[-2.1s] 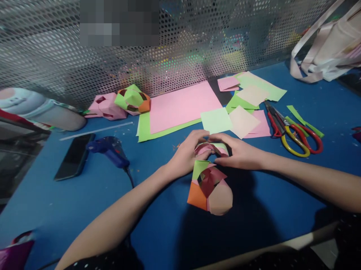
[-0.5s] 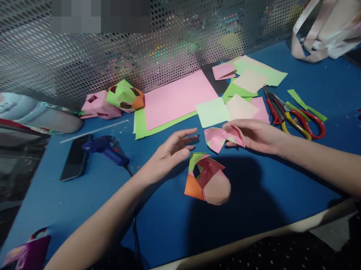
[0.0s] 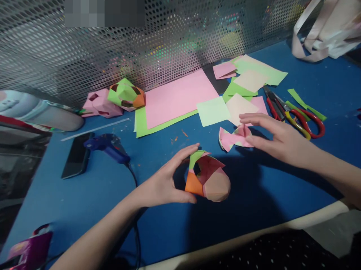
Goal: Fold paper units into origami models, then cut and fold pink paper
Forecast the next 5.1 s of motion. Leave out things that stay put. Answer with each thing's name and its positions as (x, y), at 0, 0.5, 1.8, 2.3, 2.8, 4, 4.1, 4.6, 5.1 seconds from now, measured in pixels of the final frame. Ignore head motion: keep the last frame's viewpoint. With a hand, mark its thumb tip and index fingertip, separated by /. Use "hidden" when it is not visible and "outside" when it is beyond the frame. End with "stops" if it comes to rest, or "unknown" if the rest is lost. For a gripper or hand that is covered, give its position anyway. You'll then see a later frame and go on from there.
green, orange and peach origami section: (207, 176) (206, 176) (203, 166) (202, 162) (202, 155) (203, 159) (203, 158) (203, 157) (200, 156)
pink and pale green origami section: (235, 138) (235, 134) (229, 131) stops
left hand: (195, 203)/(197, 148) (197, 195)/(194, 153) (200, 190)/(185, 154) (199, 184)/(184, 144) (202, 172)/(187, 131) (190, 159)/(191, 135) (194, 167)/(190, 134) (207, 182)/(183, 132) (208, 178)/(183, 135)
right hand: (245, 142)/(237, 128) (226, 191)/(215, 168) (238, 128)/(232, 121) (238, 120)/(234, 121) (222, 173)/(205, 145) (215, 156)/(213, 141) (216, 155)/(214, 140) (218, 148)/(213, 137) (216, 165)/(209, 136)

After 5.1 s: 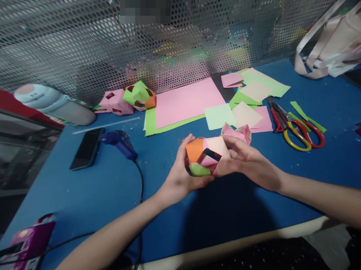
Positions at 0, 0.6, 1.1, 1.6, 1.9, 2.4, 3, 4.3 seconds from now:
green, orange and peach origami section: (208, 156) (207, 154) (206, 154) (205, 156) (207, 158) (204, 159) (200, 157) (202, 156)
left hand: (213, 178)/(192, 136) (211, 174)/(196, 138) (209, 177)/(196, 138) (214, 180)/(195, 139) (211, 184)/(191, 141) (213, 196)/(195, 146) (204, 177)/(191, 140) (198, 192)/(190, 167)
right hand: (223, 164)/(216, 138) (224, 173)/(212, 159) (226, 173)/(212, 159) (223, 178)/(208, 161) (233, 181)/(223, 157) (224, 182)/(216, 166) (233, 164)/(224, 143) (216, 160)/(207, 140)

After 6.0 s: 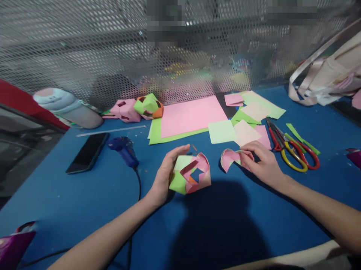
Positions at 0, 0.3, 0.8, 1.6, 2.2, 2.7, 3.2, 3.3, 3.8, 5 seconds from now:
pink and pale green origami section: (236, 158) (237, 158) (231, 153) (186, 142) (189, 149) (194, 145) (197, 149) (204, 154) (212, 169) (209, 172)
left hand: (164, 161)/(182, 149) (161, 145)/(179, 146) (168, 146)/(184, 147) (180, 140)/(175, 137) (187, 137)/(182, 136) (189, 136)/(182, 137) (185, 141)/(186, 139) (178, 150)/(185, 141) (174, 198)/(183, 151) (179, 193)/(185, 156)
right hand: (244, 154)/(241, 152) (243, 151)/(241, 149) (236, 146)/(235, 144) (192, 135)/(188, 129) (191, 133)/(188, 130) (200, 162)/(186, 121) (202, 166)/(189, 127) (209, 168)/(196, 131) (220, 179)/(203, 150) (219, 182)/(202, 159)

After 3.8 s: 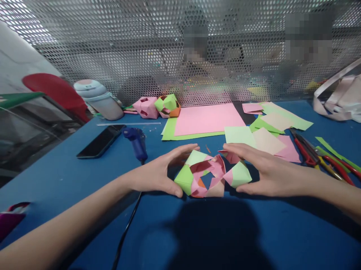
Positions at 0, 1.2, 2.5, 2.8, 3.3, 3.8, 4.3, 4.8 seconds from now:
pink and pale green origami section: (235, 170) (231, 174) (229, 176) (229, 174) (230, 173) (230, 173) (231, 170) (234, 171)
left hand: (183, 200)/(198, 147) (190, 195)/(201, 152) (198, 181)/(204, 152) (207, 164)/(208, 151) (212, 159)/(212, 150) (213, 160)/(212, 150) (213, 178)/(212, 147) (211, 185)/(213, 147)
right hand: (240, 186)/(222, 148) (239, 191)/(221, 157) (237, 194)/(220, 158) (237, 191)/(220, 156) (238, 192)/(222, 155) (238, 191)/(221, 154) (240, 185)/(222, 151) (243, 183)/(223, 151)

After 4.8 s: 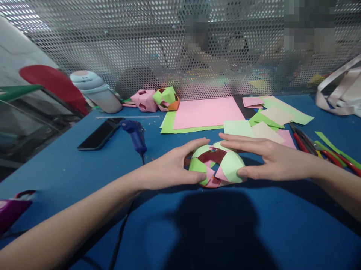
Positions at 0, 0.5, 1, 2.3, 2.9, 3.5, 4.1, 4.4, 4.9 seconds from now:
green, orange and peach origami section: (202, 165) (204, 166) (202, 164) (204, 171) (203, 174) (202, 176) (201, 169) (193, 175) (182, 167)
pink and pale green origami section: (230, 164) (229, 162) (226, 163) (225, 167) (225, 167) (223, 170) (222, 165) (214, 165) (201, 164)
left hand: (207, 177)/(210, 140) (212, 176)/(211, 141) (214, 181)/(209, 141) (213, 160)/(211, 144) (215, 154)/(218, 143) (215, 153)/(219, 144) (221, 185)/(219, 137) (214, 186)/(219, 139) (194, 188)/(196, 141)
right hand: (239, 175)/(220, 144) (233, 173)/(218, 142) (230, 178)/(216, 142) (231, 182)/(215, 146) (230, 183)/(214, 148) (230, 185)/(211, 152) (226, 184)/(215, 139) (236, 167)/(218, 134) (213, 197)/(215, 141)

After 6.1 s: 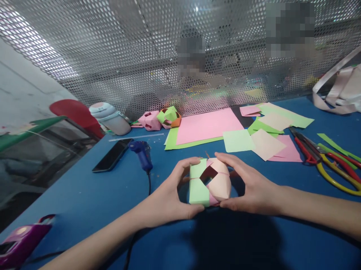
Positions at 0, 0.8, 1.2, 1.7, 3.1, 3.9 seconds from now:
left hand: (201, 207)/(200, 163) (204, 202)/(196, 164) (204, 201)/(195, 164) (204, 199)/(194, 163) (200, 198)/(207, 162) (200, 195)/(206, 160)
right hand: (221, 209)/(215, 157) (222, 202)/(219, 155) (223, 204)/(218, 155) (223, 205)/(217, 156) (227, 205)/(217, 156) (228, 198)/(215, 156)

